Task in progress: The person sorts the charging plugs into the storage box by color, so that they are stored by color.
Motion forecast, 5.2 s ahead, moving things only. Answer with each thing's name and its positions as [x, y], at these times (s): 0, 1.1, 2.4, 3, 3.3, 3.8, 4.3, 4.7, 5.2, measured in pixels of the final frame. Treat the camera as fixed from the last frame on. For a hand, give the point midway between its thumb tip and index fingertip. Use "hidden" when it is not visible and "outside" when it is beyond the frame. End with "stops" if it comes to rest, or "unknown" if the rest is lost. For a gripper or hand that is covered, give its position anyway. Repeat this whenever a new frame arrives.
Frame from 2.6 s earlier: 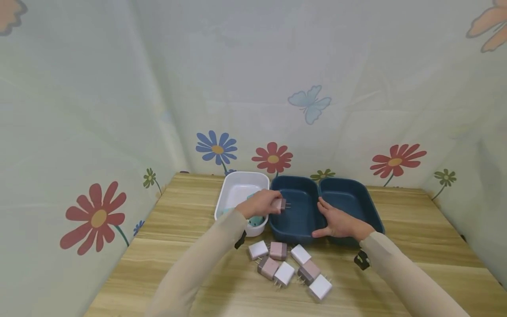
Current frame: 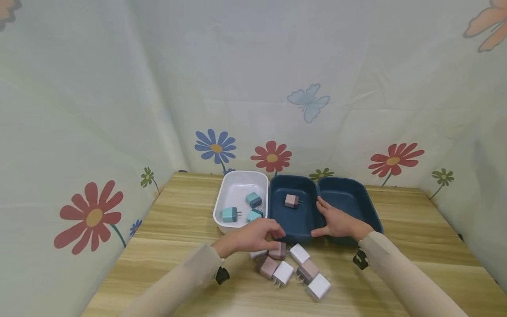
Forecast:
pink charging plug: [269, 268] [270, 269] [277, 248] [285, 225] [287, 218] [286, 206] [283, 204] [281, 200] [283, 197]
left hand: [277, 239] [269, 268] [277, 246] [285, 225] [286, 217] [285, 205] [282, 203] [281, 199] [279, 196]

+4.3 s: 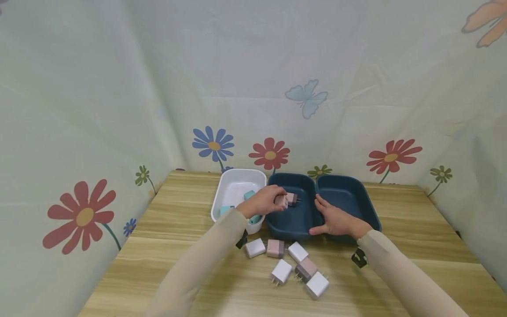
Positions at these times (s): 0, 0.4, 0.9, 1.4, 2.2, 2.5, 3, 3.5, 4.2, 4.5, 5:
left hand: [280, 200] [279, 197] [277, 194] [272, 189] [276, 223] [276, 233] [274, 243] [274, 249] stops

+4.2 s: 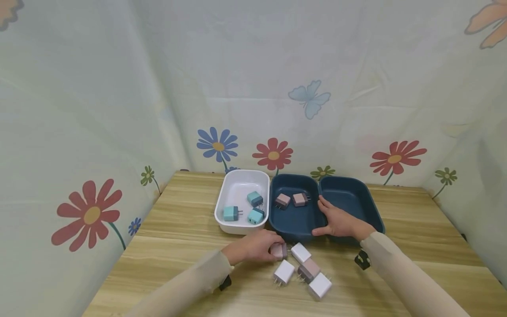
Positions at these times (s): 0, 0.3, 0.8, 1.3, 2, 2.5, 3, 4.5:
pink charging plug: [278, 250] [278, 251] [280, 250] [283, 239] [286, 222] [286, 213] [285, 210] [283, 204]
left hand: [275, 249] [275, 249] [278, 247] [280, 236] [283, 219] [284, 211] [282, 207] [281, 202]

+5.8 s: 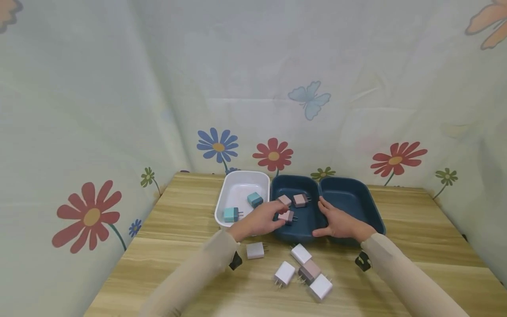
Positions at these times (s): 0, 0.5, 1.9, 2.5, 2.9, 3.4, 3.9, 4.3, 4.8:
pink charging plug: [310, 270] [310, 270] [309, 271] [311, 271] [311, 269] [298, 260] [285, 241] [283, 223] [288, 213]
left hand: [282, 215] [293, 241] [304, 267] [306, 268] [305, 267] [293, 259] [282, 240] [281, 222] [285, 212]

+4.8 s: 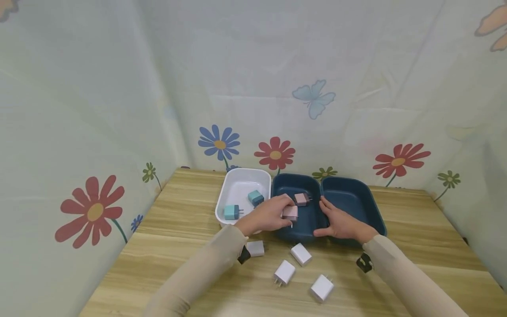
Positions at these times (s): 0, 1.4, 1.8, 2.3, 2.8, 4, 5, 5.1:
pink charging plug: [290, 213] [301, 216] [305, 219] stops
left hand: [288, 213] [298, 215] [299, 213] [284, 209] [272, 225] [251, 242] [254, 246] [256, 245]

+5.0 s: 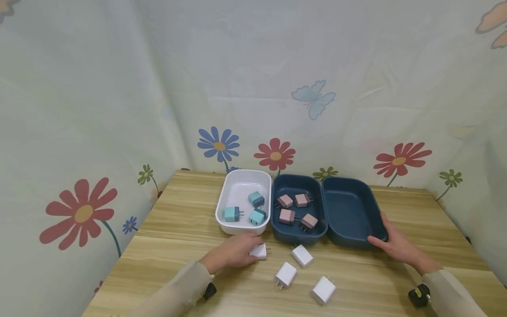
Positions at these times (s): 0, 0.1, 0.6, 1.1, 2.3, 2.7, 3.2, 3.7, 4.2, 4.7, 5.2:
white charging plug: [258, 251] [260, 251] [271, 246] [282, 229] [322, 209] [327, 210] [329, 210] [333, 209] stops
left hand: [256, 249] [258, 249] [270, 243] [280, 227] [318, 208] [322, 209] [324, 208] [327, 207] stops

